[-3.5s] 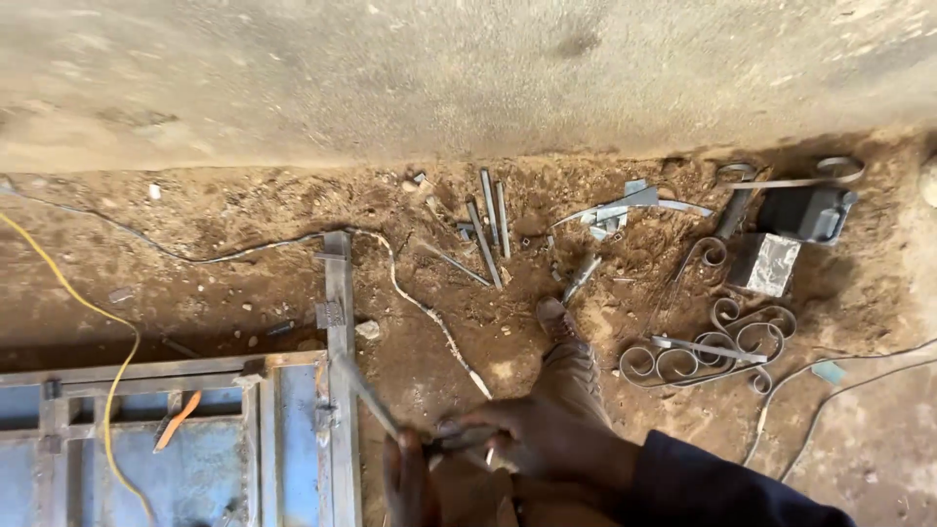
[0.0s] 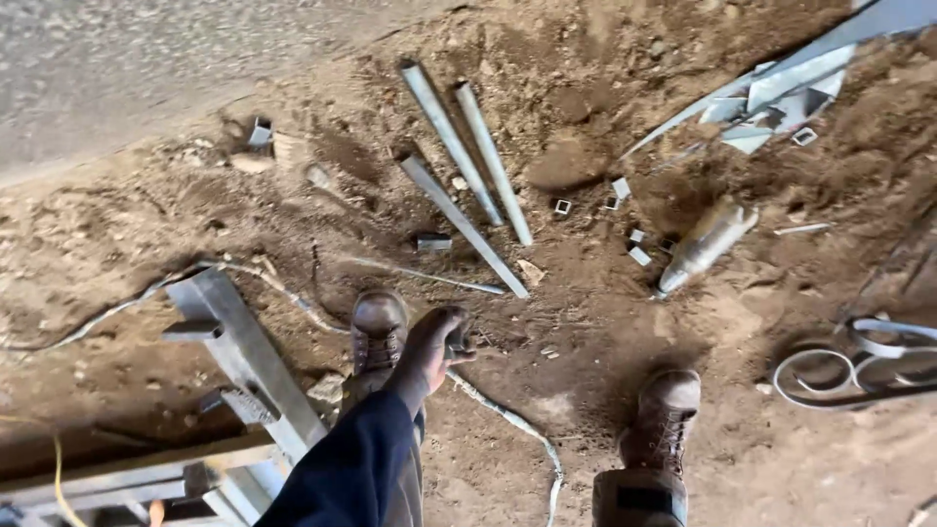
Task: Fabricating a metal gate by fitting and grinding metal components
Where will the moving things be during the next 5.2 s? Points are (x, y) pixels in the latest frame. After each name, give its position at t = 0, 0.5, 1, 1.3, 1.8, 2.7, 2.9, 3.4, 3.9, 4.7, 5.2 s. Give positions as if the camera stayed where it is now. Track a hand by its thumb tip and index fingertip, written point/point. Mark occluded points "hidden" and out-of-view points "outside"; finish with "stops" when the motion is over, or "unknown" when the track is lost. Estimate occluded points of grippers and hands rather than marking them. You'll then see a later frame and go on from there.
short square steel tube: (457, 340) (498, 323) (506, 508) outside hidden hidden hidden hidden outside outside outside
left hand: (466, 310)/(466, 312) (486, 310)/(503, 293) (494, 461)/(507, 485) outside unknown

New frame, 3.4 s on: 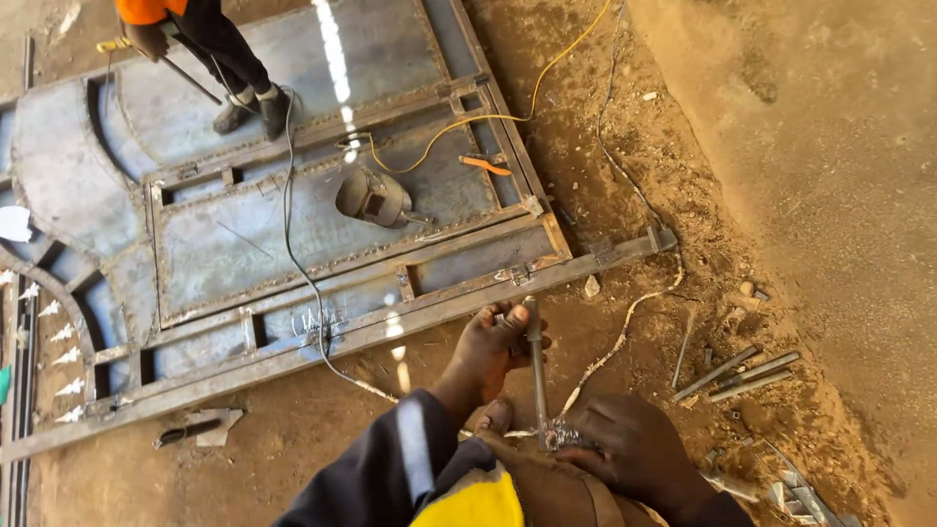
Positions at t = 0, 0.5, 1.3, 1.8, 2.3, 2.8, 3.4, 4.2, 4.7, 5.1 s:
metal slide bolt with slotted hasp: (539, 388) (572, 407) (436, 406) (297, 499) (268, 459) (315, 328) (262, 348) (130, 388) (161, 366) (156, 364)
short square steel tube: hidden (544, 343) (412, 372) (336, 414) (254, 460) (312, 329) (259, 349) (128, 408) (157, 384) (151, 382)
short square steel tube: hidden hidden hidden hidden (221, 460) (283, 348) (229, 361) hidden hidden hidden
left hand: (521, 306)/(530, 312) (509, 288)/(514, 289) (425, 368)/(418, 351) (230, 457)/(235, 451) (188, 455)/(209, 441) (266, 348)/(282, 346) (204, 361)/(223, 359) (121, 420)/(140, 429) (132, 401)/(160, 419) (150, 402)/(176, 405)
right hand: (556, 456)/(570, 423) (609, 471)/(609, 435) (477, 445)/(470, 398) (340, 466)/(327, 421) (288, 441)/(281, 441) (312, 285)/(307, 307) (263, 311)/(268, 333) (125, 396)/(134, 367) (169, 380)/(168, 374) (141, 380)/(139, 377)

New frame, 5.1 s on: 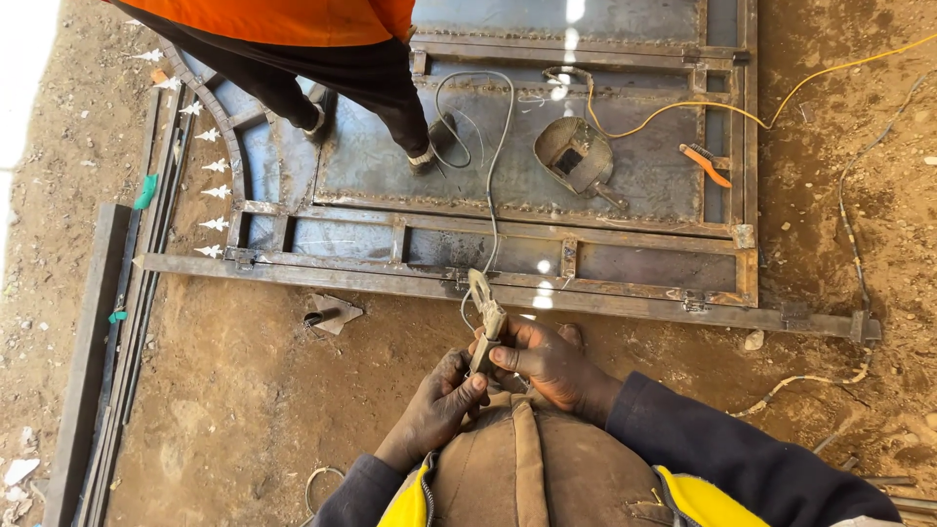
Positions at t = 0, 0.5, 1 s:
metal slide bolt with slotted hasp: (489, 334) (496, 333) (586, 298)
short square steel tube: (482, 353) (489, 348) (580, 314)
left hand: (480, 376)/(483, 378) (479, 361)/(471, 401) (591, 324)/(589, 309)
right hand: (490, 356)/(477, 346) (503, 352)/(490, 345) (595, 307)/(570, 295)

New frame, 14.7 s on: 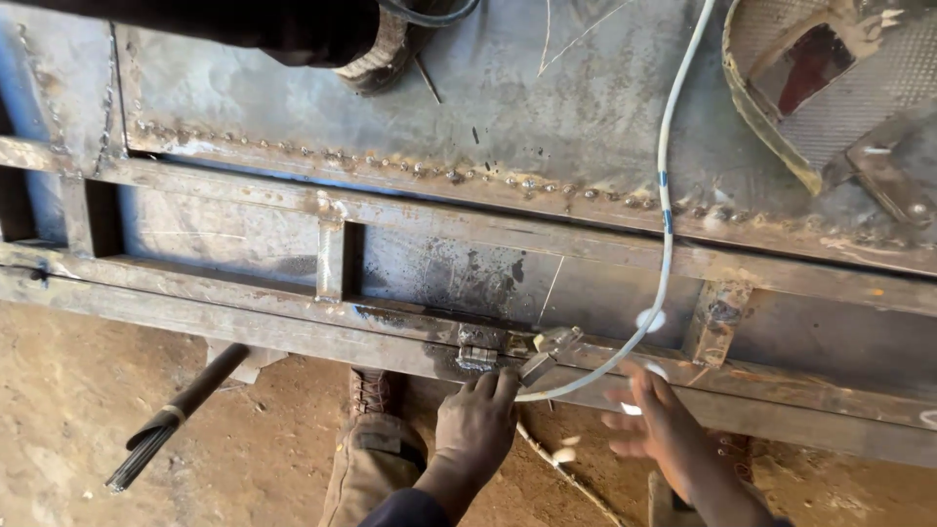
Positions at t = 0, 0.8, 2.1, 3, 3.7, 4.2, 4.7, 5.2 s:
metal slide bolt with slotted hasp: (545, 359) (486, 321) (494, 143) (498, 143) (500, 123) (495, 135) (493, 130) (492, 117)
short square steel tube: (534, 367) (478, 336) (492, 162) (493, 163) (496, 141) (492, 156) (490, 152) (491, 135)
short square steel tube: hidden hidden (483, 215) (481, 220) (484, 192) stops
left hand: (513, 396)/(508, 366) (473, 383)/(469, 371) (490, 232)/(469, 213) (491, 233)/(471, 214) (494, 202)/(465, 212) (492, 199)/(470, 208) (492, 196)/(472, 206) (497, 204)/(476, 200)
right hand: (635, 353)/(599, 343) (524, 343)/(527, 303) (562, 147)/(540, 112) (558, 150)/(555, 115) (567, 122)/(560, 81) (564, 128)/(549, 92) (562, 124)/(548, 87) (564, 115)/(543, 73)

